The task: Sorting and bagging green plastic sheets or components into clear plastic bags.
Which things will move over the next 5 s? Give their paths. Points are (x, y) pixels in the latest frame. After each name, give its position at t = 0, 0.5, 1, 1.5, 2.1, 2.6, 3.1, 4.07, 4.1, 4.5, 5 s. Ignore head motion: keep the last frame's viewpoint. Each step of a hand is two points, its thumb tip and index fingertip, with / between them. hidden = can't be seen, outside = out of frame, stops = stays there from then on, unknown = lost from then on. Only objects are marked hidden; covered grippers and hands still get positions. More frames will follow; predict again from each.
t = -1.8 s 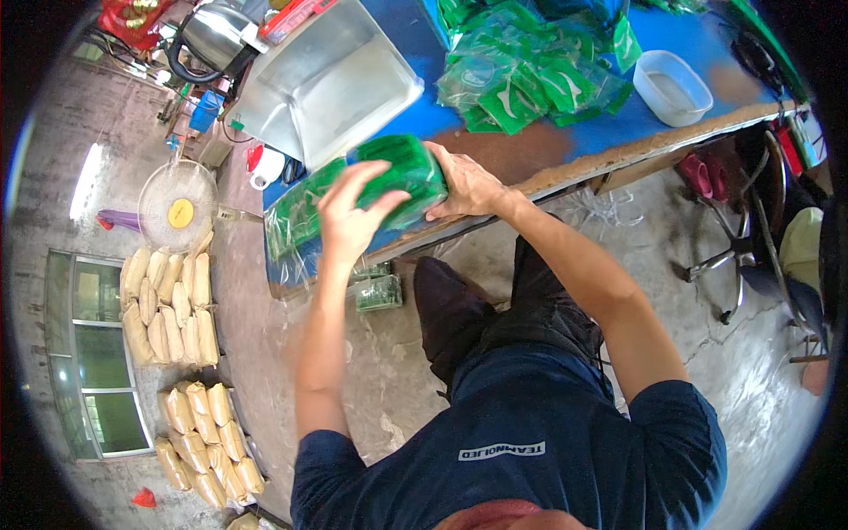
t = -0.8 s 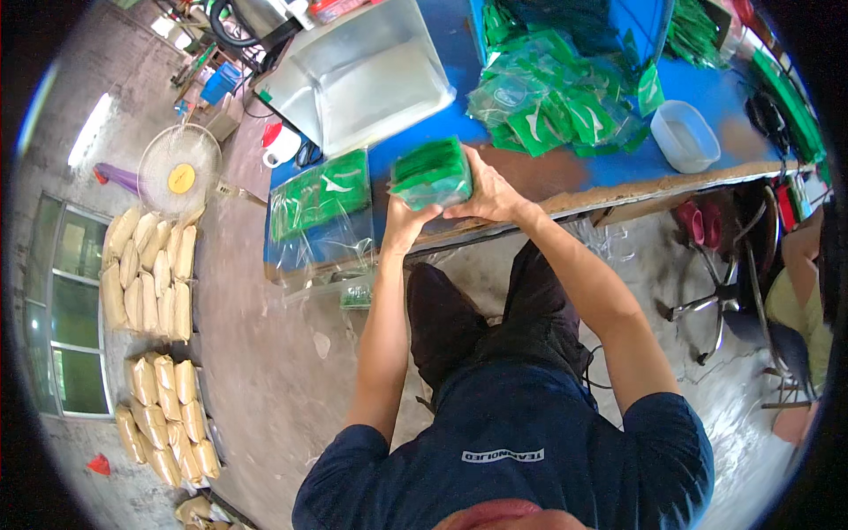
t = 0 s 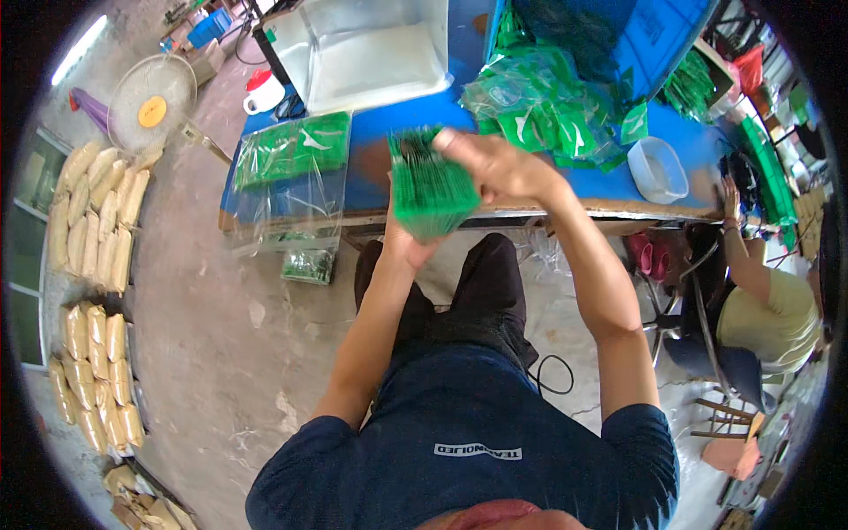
thick stack of green plastic pouches: (431, 183) (443, 211) (401, 228) (412, 228) stops
left hand: (402, 171)/(439, 166) (419, 212)/(454, 207) (392, 227)/(423, 216) (393, 228)/(421, 217) (395, 229)/(421, 219) (399, 231)/(426, 218) (394, 227)/(426, 213) (390, 228)/(422, 213) (390, 228)/(421, 212) (391, 225)/(425, 211) (387, 231)/(421, 213)
right hand: (438, 151)/(468, 152) (463, 111)/(418, 154) (460, 270)/(474, 251) (466, 263)/(475, 253) (475, 255)/(476, 234) (469, 265)/(470, 248) (472, 260)/(458, 247) (464, 266)/(452, 254) (464, 266)/(455, 253) (440, 276)/(456, 251) (450, 271)/(440, 257)

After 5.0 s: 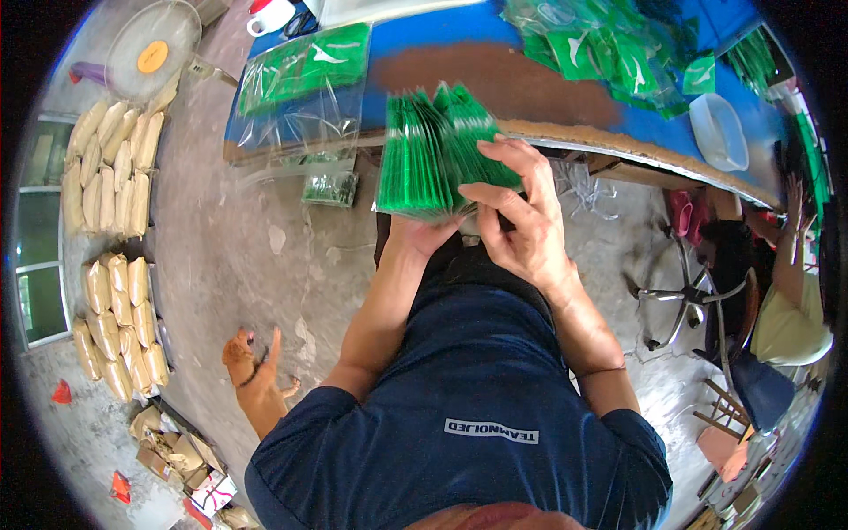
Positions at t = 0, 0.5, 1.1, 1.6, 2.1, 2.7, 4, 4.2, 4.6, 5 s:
thick stack of green plastic pouches: (440, 152) (445, 150) (442, 145) (445, 142) (440, 139) (442, 145) (472, 110) (473, 48) (478, 69) (468, 117)
left hand: (407, 154)/(448, 135) (418, 150)/(453, 136) (401, 144)/(450, 125) (393, 145)/(442, 121) (395, 146)/(442, 121) (392, 148)/(443, 122) (428, 120)/(461, 109) (494, 78)/(441, 34) (485, 110)/(473, 52) (476, 154)/(474, 106)
right hand: (480, 207)/(469, 190) (463, 208)/(482, 187) (448, 218)/(464, 187) (449, 208)/(467, 186) (456, 207)/(437, 190) (438, 222)/(456, 187) (504, 89)/(512, 88) (474, 104)/(502, 28) (479, 115)/(486, 63) (522, 136)/(498, 121)

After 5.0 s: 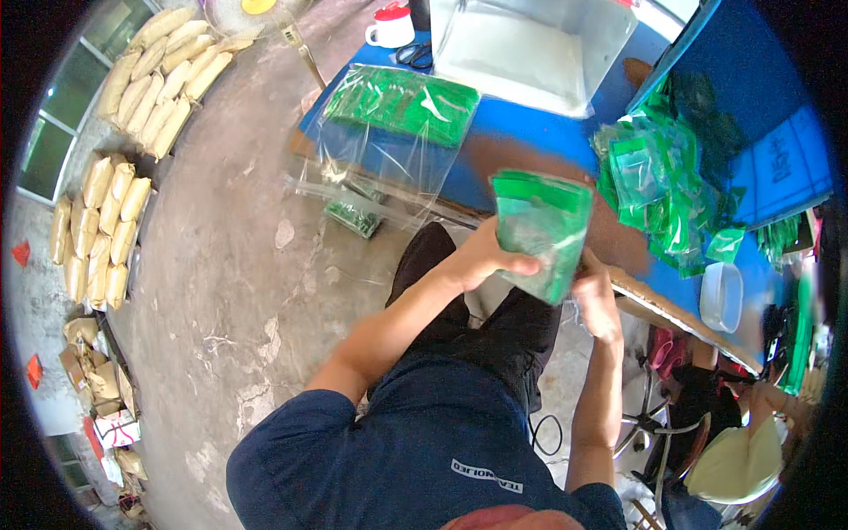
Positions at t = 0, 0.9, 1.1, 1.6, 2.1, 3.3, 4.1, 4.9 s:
thick stack of green plastic pouches: (541, 232) (503, 305) (530, 263) (529, 286) (531, 346) (573, 277) (521, 217) (516, 198)
large clear zip bag containing green pouches: (388, 135) (388, 135) (388, 135) (388, 135) (388, 135) (452, 157) (474, 163) (463, 177)
left hand: (539, 271)/(546, 222) (488, 309)/(490, 244) (479, 280)/(514, 236) (513, 291)/(519, 243) (495, 331)/(546, 336) (490, 184)/(493, 173) (523, 175)/(519, 168) (551, 150)/(546, 149)
right hand: (580, 271)/(558, 242) (505, 328)/(535, 267) (529, 291)/(580, 248) (603, 287)/(540, 274) (550, 322)/(534, 300) (596, 267)/(595, 250) (541, 175)/(519, 173) (552, 194)/(508, 174)

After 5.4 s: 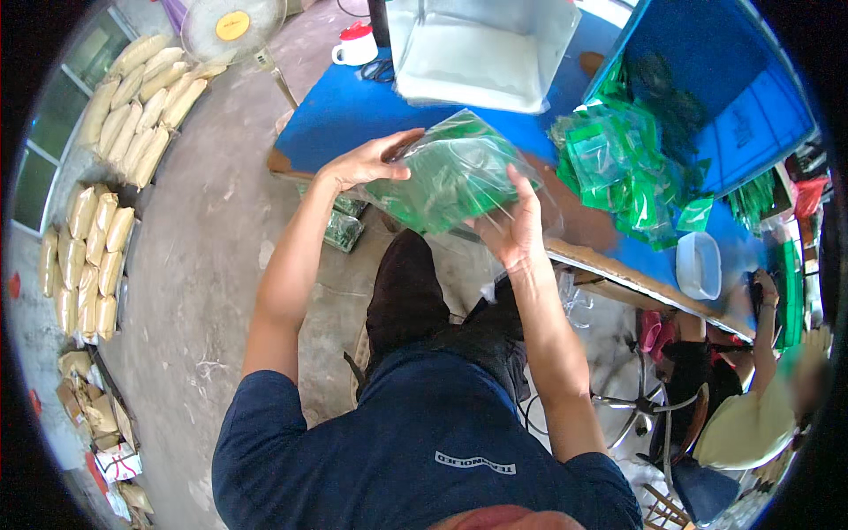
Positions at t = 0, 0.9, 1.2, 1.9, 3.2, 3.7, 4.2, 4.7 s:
thick stack of green plastic pouches: (474, 172) (460, 168) (471, 159) (475, 156) (497, 167) hidden hidden hidden
large clear zip bag containing green pouches: (457, 175) (455, 181) (470, 176) (472, 189) (488, 200) (481, 208) (480, 203) (472, 193)
left hand: (412, 174)/(420, 130) (422, 169)/(425, 135) (431, 176)/(425, 141) (442, 152)/(434, 123) (457, 161)/(458, 126) (479, 189)/(500, 155) (497, 209)/(514, 172) (490, 174)/(506, 149)
right hand: (512, 166)/(484, 163) (488, 151)/(456, 155) (477, 157)/(462, 178) (519, 160)/(510, 170) (477, 203)/(483, 197) (484, 242)/(467, 241) (521, 495)/(484, 492) (599, 226)/(588, 211)

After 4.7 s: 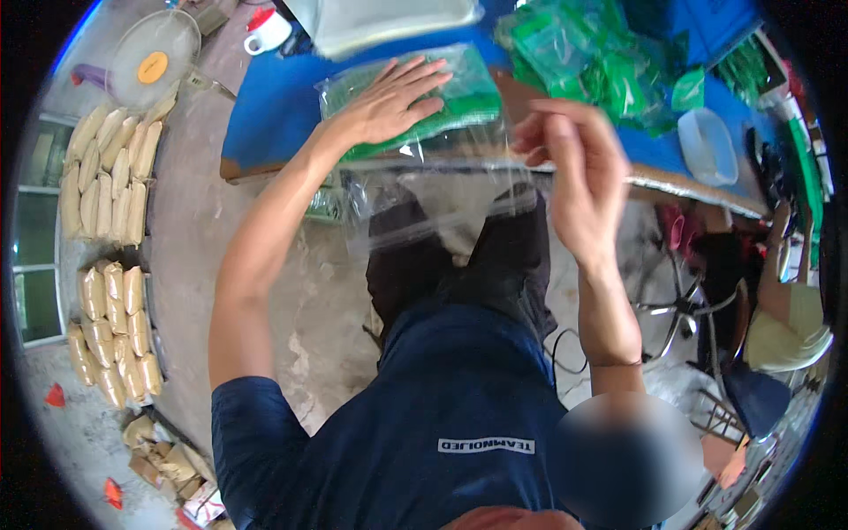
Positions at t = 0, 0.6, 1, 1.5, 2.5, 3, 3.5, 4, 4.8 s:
large clear zip bag containing green pouches: (421, 130) (406, 128) (405, 130) (398, 122) (350, 20) (395, 63) (389, 107) (394, 121) (318, 108)
left hand: (434, 103)/(444, 71) (338, 111)/(332, 87) (317, 211)/(308, 188) (317, 173)/(311, 168) (199, 22)/(212, 21) (265, 41)/(278, 40) (284, 192)/(300, 160) (415, 102)/(379, 59) (325, 104)/(305, 56)
right hand: (555, 118)/(537, 105) (390, 66)/(410, 46) (538, 160)/(531, 139) (508, 124)/(496, 110) outside outside (499, 124)/(495, 115) (505, 111)/(514, 83) (489, 88)/(513, 53)

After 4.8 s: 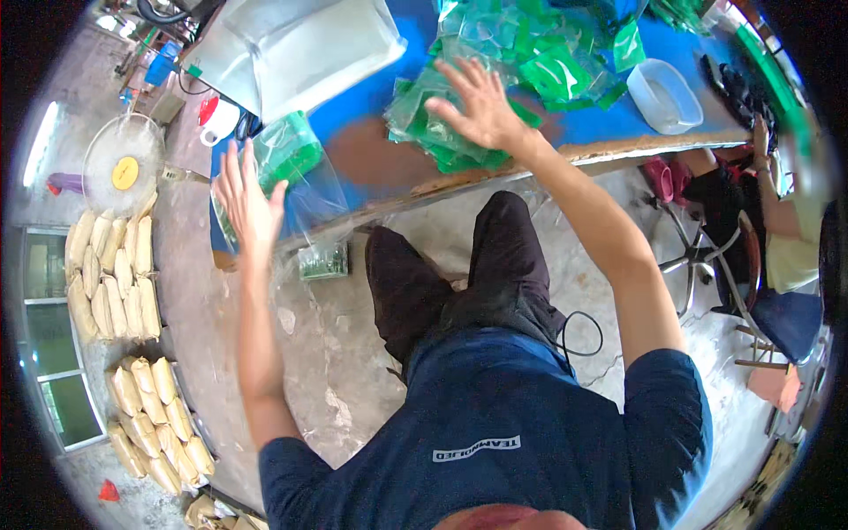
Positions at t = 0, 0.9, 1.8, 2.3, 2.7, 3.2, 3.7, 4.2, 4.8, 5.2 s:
large clear zip bag containing green pouches: (278, 183) (264, 203) stops
small bunch of green and clear pouches: hidden (386, 199) (406, 209) (401, 212) (409, 224) (380, 222) (371, 231) (384, 226) (399, 219) (381, 218)
clear pouch with green strip: hidden (493, 130) (517, 116) (462, 160) (414, 200) hidden hidden hidden hidden hidden
clear pouch with green strip: hidden hidden hidden hidden hidden (424, 125) (412, 154) (429, 127) (409, 176) hidden
left hand: (283, 178)/(249, 140) (416, 214)/(409, 205) (399, 237)/(398, 215) (410, 233)/(406, 209) (421, 246)/(410, 218) (392, 239)/(389, 216) (381, 253)/(374, 229) (390, 245)/(393, 224) (375, 224)/(395, 207) (396, 240)/(387, 217)
right hand: (429, 116)/(442, 71) (435, 206)/(420, 183) (529, 142)/(535, 136) (500, 175)/(495, 168) (457, 209)/(457, 226) (414, 210)/(403, 190) (449, 201)/(436, 171) (458, 146)/(457, 131) (462, 179)/(447, 169) (400, 160)/(400, 133)

